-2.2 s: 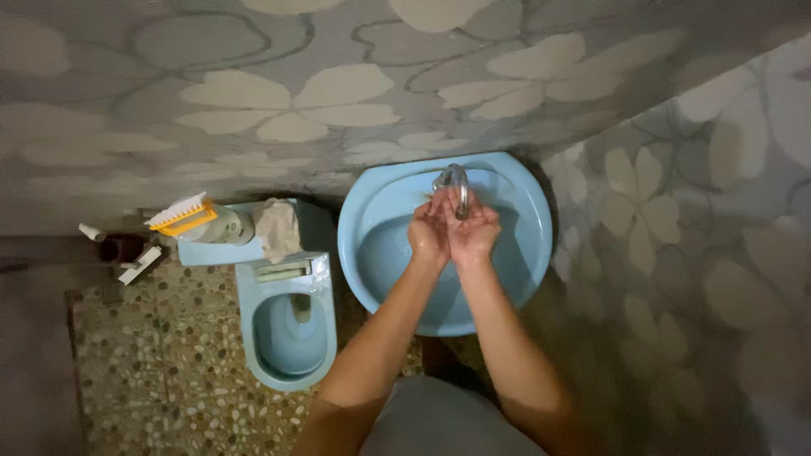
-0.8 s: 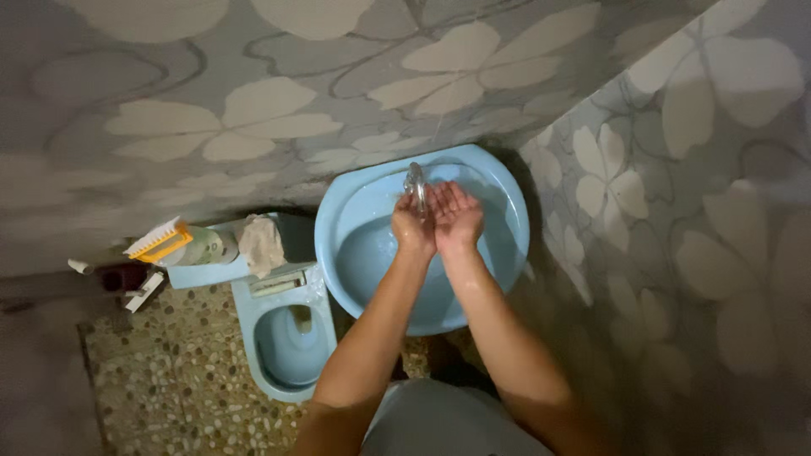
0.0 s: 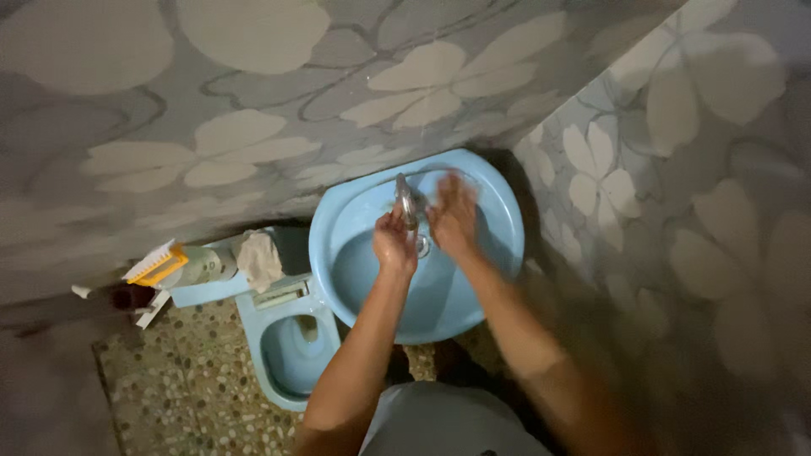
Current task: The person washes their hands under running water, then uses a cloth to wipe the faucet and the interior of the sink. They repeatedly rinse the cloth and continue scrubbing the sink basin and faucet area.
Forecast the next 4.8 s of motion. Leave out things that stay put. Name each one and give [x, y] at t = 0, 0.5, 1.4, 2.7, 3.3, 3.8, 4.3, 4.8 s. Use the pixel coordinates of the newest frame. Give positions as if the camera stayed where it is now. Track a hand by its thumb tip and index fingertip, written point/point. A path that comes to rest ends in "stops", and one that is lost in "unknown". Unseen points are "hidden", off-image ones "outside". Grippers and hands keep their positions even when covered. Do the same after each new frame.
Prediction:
left hand: [388, 217]/[403, 202] [396, 231]/[408, 222] [368, 261]/[382, 251] [388, 256]/[398, 253] [366, 221]/[378, 215] [383, 234]/[402, 224] [385, 245]/[403, 239] [383, 255]/[398, 253]
right hand: [429, 208]/[441, 180] [401, 226]/[399, 225] [400, 220]/[396, 228] [398, 212]/[400, 206] [401, 188]/[376, 192] [439, 199]/[414, 199] [410, 197]/[415, 193] [422, 183]/[417, 192]

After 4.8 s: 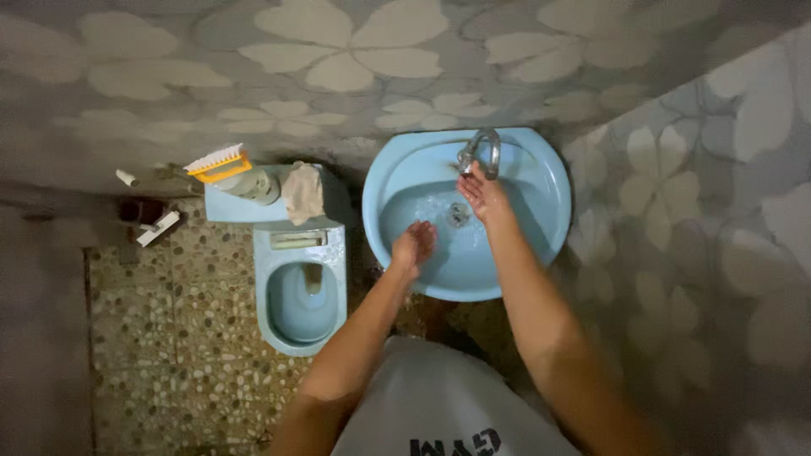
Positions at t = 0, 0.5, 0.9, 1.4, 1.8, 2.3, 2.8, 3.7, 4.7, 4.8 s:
left hand: [417, 223]/[429, 225] [411, 230]/[419, 227] [406, 237]/[414, 234] [416, 235]/[423, 234] [427, 217]/[428, 220] [445, 250]/[438, 223] [412, 244]/[417, 229] [419, 242]/[413, 245] [306, 210]/[299, 207] [307, 210]/[297, 208]
right hand: [476, 160]/[467, 169] [468, 234]/[462, 213] [464, 241]/[461, 215] [467, 237]/[462, 225] [487, 210]/[485, 210] [474, 240]/[466, 230] [482, 258]/[465, 245] [471, 205]/[473, 195] [355, 222]/[355, 199] [356, 223]/[355, 201]

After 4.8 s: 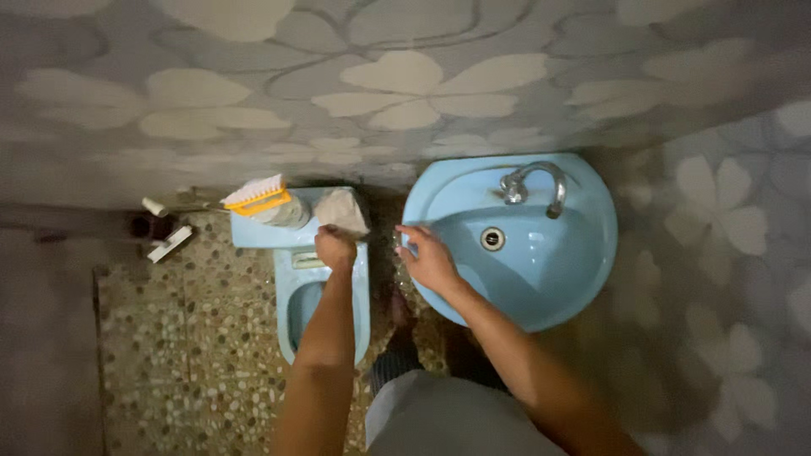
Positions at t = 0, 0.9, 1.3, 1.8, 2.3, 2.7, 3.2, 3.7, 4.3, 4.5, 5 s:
off-white cloth: [340, 212] [476, 237] [586, 214] [544, 183] [532, 206] [570, 189] [522, 174] [515, 209] [527, 197] [516, 185] [507, 198]
left hand: [340, 229]/[331, 227] [462, 252]/[440, 220] [491, 228]/[482, 208] [513, 188]/[514, 175] [518, 184]/[521, 169] [519, 185]/[518, 172] [492, 186]/[498, 166] [481, 196]/[484, 185] [471, 201]/[473, 189] [475, 200]/[479, 189] [484, 202]/[486, 192]
right hand: [400, 250]/[398, 228] [474, 247]/[467, 239] [573, 233]/[586, 210] [536, 190]/[535, 163] [540, 212]/[551, 191] [572, 190]/[577, 177] [538, 165]/[529, 157] [520, 224]/[526, 203] [531, 214]/[531, 199] [511, 192]/[513, 186] [502, 218]/[516, 204]

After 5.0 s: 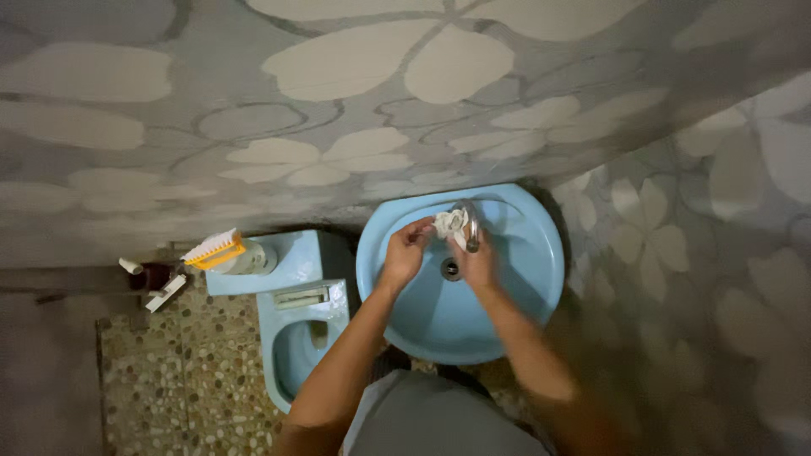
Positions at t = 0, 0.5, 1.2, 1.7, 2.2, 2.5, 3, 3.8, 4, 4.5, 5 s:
off-white cloth: [452, 224] [455, 220] [467, 234] [463, 230] [471, 197] [461, 207] [485, 197] [463, 202] [469, 221] [450, 244] [410, 207]
left hand: [429, 231]/[432, 220] [419, 235]/[419, 227] [458, 221]/[458, 195] [461, 207]/[464, 201] [458, 206]/[463, 195] [457, 206]/[461, 196] [457, 205]/[459, 198] [463, 207]/[469, 195] [463, 207]/[468, 194] [433, 231]/[438, 202] [355, 264]/[344, 250]
right hand: [453, 243]/[465, 228] [448, 232]/[468, 218] [459, 239]/[463, 244] [470, 243]/[472, 238] [475, 212]/[473, 202] [462, 215]/[467, 214] [500, 205]/[484, 196] [461, 207]/[467, 210] [472, 227]/[480, 226] [445, 262]/[447, 239] [415, 219]/[416, 195]

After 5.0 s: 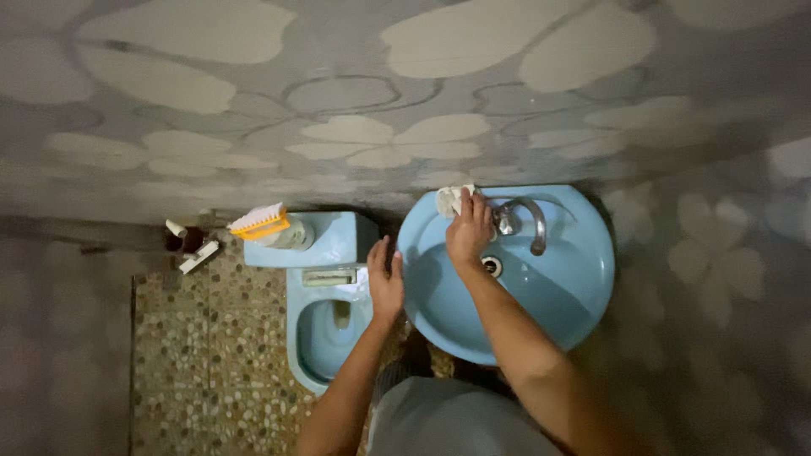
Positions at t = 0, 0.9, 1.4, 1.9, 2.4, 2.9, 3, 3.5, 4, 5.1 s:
off-white cloth: [456, 201] [447, 243] [408, 247] [452, 343] [428, 258] [448, 216] [475, 195] [471, 194] [416, 227] [534, 348]
left hand: [397, 254]/[387, 239] [383, 255]/[382, 241] [360, 260]/[365, 245] [371, 271]/[384, 256] [374, 267]/[382, 250] [380, 256]/[382, 241] [383, 256]/[385, 240] [386, 246]/[391, 234] [367, 247]/[375, 232] [432, 296]/[417, 274]
right hand: [460, 214]/[465, 190] [452, 252]/[439, 232] [409, 267]/[391, 253] [464, 356]/[445, 350] [445, 259]/[437, 246] [452, 236]/[446, 212] [468, 211]/[471, 191] [471, 210]/[476, 188] [413, 246]/[395, 237] [529, 363]/[516, 352]

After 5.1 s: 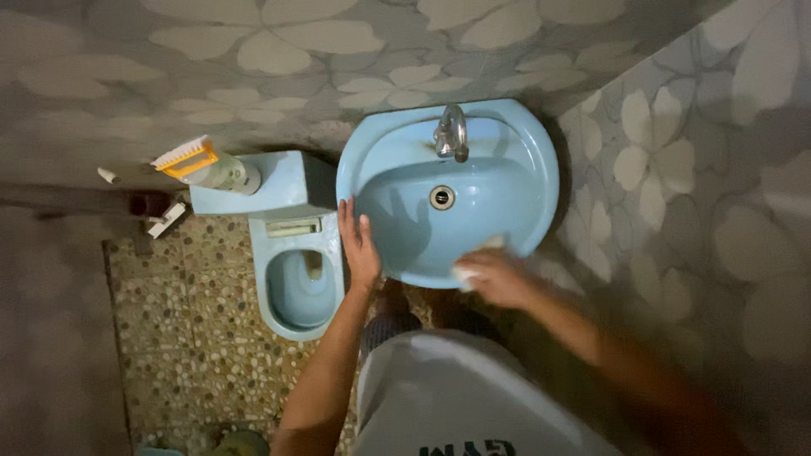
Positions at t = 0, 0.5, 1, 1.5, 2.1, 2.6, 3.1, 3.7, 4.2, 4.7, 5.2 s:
off-white cloth: [475, 266] [413, 278] [517, 214] [479, 271] [547, 194] [520, 139] [465, 109] [457, 102] [497, 123] [523, 137] [468, 133]
left hand: [363, 218]/[351, 199] [373, 205]/[363, 186] [399, 199]/[391, 179] [429, 197]/[424, 180] [460, 200]/[455, 188] [454, 187]/[454, 179] [441, 182]/[442, 177] [419, 178]/[423, 173] [406, 177]/[412, 174] [400, 180]/[410, 177] [408, 180]/[417, 178]
right hand: [471, 281]/[458, 272] [408, 279]/[401, 270] [493, 232]/[494, 222] [480, 282]/[465, 269] [538, 206]/[535, 187] [525, 146]/[531, 118] [460, 129]/[454, 110] [460, 124]/[459, 105] [490, 130]/[495, 122] [527, 154]/[521, 135] [467, 146]/[459, 130]

